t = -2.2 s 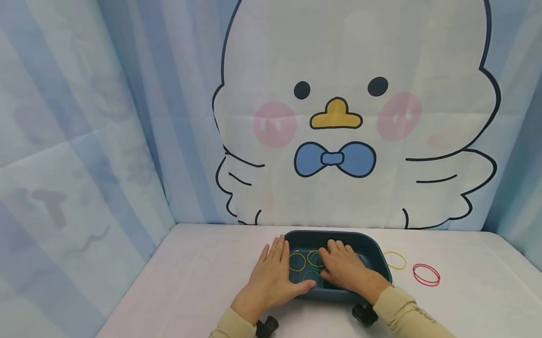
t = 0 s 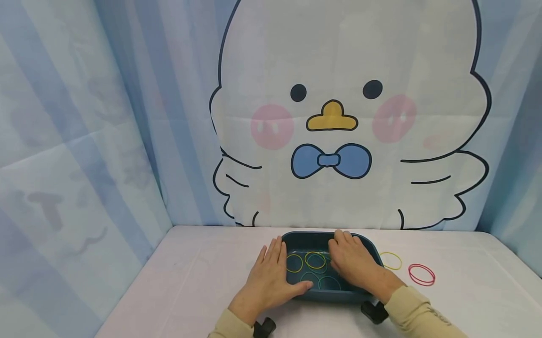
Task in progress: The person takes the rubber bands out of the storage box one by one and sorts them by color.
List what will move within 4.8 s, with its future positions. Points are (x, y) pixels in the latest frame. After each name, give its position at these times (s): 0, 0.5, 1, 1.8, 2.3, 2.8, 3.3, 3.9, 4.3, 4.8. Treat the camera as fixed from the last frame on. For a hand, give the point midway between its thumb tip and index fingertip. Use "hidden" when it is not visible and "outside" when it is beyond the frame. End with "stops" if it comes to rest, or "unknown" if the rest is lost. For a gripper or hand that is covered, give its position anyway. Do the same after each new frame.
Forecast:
green rubber band: (329, 258) (338, 255) (350, 253) (377, 247) (398, 257) (403, 268) (400, 279) (398, 290) stops
right hand: (334, 254) (342, 250) (357, 247) (386, 243) (407, 250) (411, 264) (409, 279) (404, 295) (406, 291) (401, 273)

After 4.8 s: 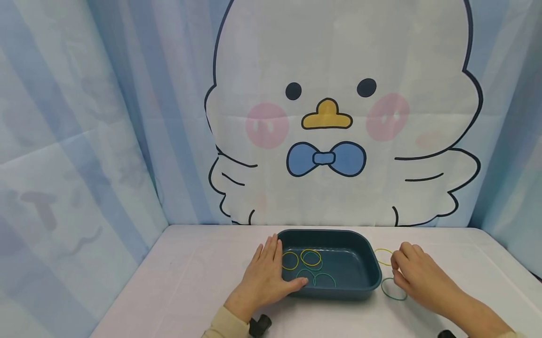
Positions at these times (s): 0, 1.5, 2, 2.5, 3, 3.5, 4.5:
right hand: (394, 269) (343, 255) (339, 259) (335, 261) (331, 264) (329, 270) (330, 263)

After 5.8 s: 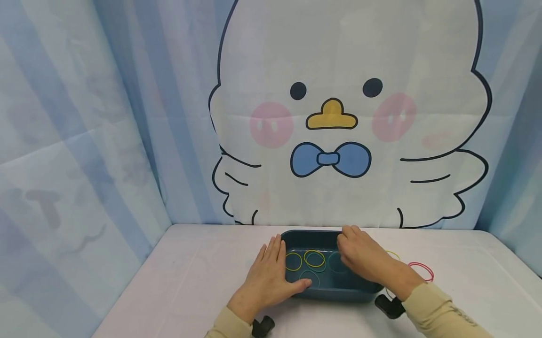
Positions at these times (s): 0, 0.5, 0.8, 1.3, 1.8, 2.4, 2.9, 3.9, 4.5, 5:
green rubber band: (340, 263) (350, 258) (358, 256) (368, 255) (382, 257) (400, 270) (406, 287) (399, 292) stops
right hand: (344, 250) (354, 245) (362, 244) (372, 245) (386, 245) (407, 258) (410, 275) (400, 277) (399, 267) (388, 256)

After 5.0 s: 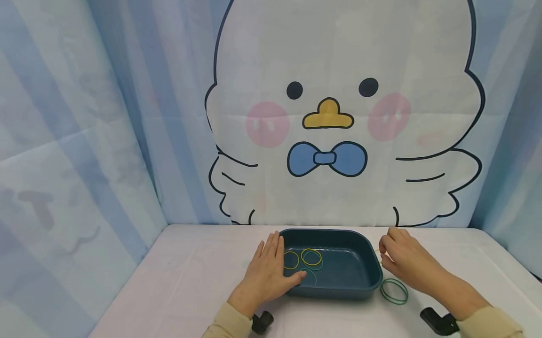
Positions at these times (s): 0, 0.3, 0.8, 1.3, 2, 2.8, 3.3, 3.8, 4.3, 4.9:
right hand: (384, 254) (371, 251) (354, 251) (344, 252) (330, 254) (320, 254) stops

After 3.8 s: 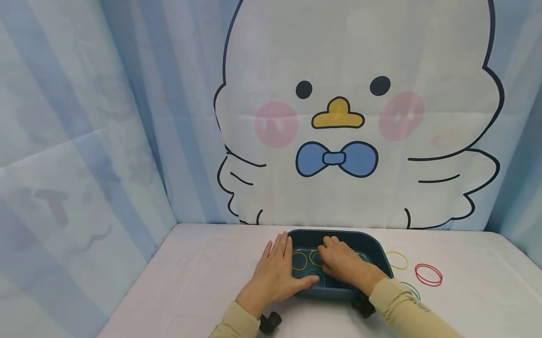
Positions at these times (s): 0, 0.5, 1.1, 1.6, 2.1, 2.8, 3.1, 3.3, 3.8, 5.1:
yellow rubber band: (319, 257) (319, 257) (319, 257) (323, 255) (328, 253) (343, 250) (348, 247) (352, 247) (364, 238) (394, 245)
right hand: (326, 260) (325, 259) (327, 258) (332, 253) (337, 250) (348, 243) (353, 241) (357, 240) (370, 236) (399, 239)

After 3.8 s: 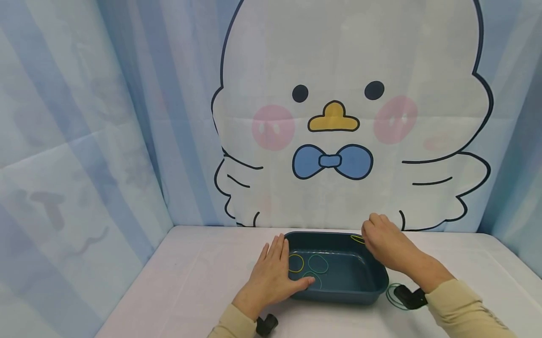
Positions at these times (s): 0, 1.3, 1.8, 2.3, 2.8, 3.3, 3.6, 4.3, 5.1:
yellow rubber band: (359, 239) (389, 246) (388, 248) (388, 256) stops
right hand: (366, 237) (394, 240) (392, 242) (389, 258) (388, 256) (387, 245) (382, 241) (352, 243) (330, 256)

